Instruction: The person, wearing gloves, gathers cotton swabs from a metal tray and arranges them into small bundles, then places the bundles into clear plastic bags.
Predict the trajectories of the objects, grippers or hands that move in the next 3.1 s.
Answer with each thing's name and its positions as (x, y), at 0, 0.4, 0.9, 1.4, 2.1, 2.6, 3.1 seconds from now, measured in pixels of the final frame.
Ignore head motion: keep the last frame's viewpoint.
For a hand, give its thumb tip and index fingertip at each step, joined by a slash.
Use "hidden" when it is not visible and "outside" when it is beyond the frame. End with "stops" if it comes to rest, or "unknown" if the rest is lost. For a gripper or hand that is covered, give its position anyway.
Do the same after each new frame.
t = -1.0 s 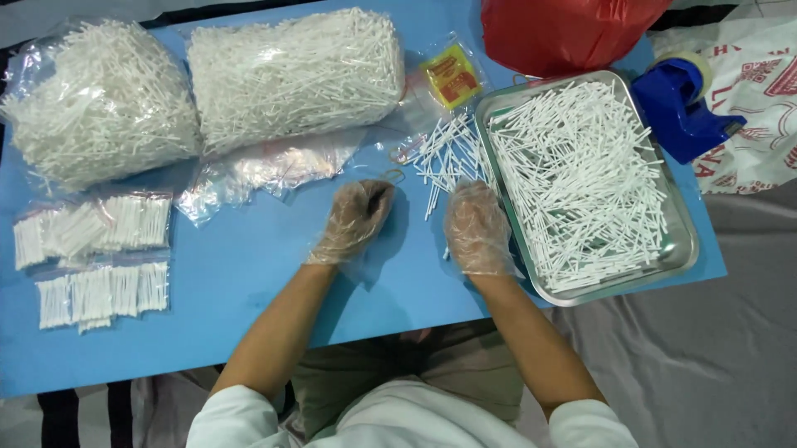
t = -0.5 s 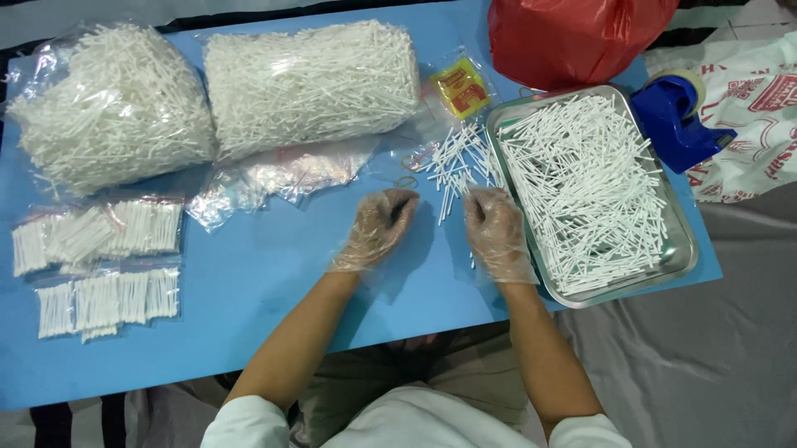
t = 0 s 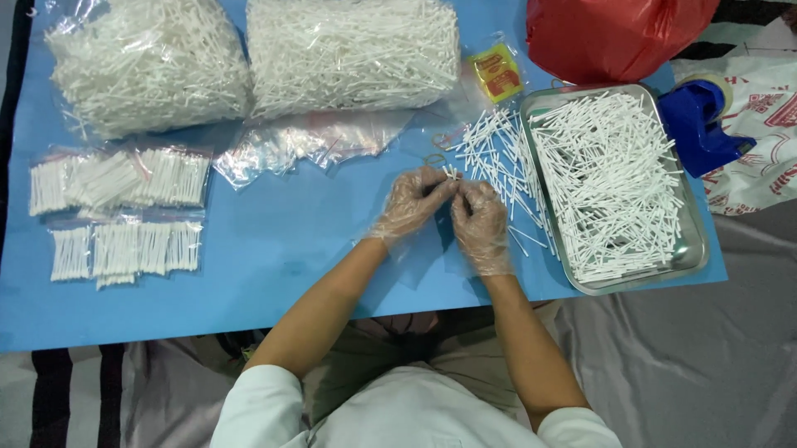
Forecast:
small bundle of white cotton swabs: (452, 175) (453, 175) (440, 164) (442, 162) (452, 174) (433, 162) (439, 167)
left hand: (455, 184)/(452, 181) (459, 178)/(453, 190) (440, 164)/(450, 178) (443, 167)/(452, 176) (446, 176)/(448, 172) (436, 163)/(445, 167) (438, 164)/(448, 164)
right hand: (453, 194)/(455, 192) (454, 199)/(452, 191) (458, 197)/(458, 196) (442, 204)/(442, 202) (468, 152)/(473, 152) (437, 182)/(443, 196) (442, 175)/(444, 201)

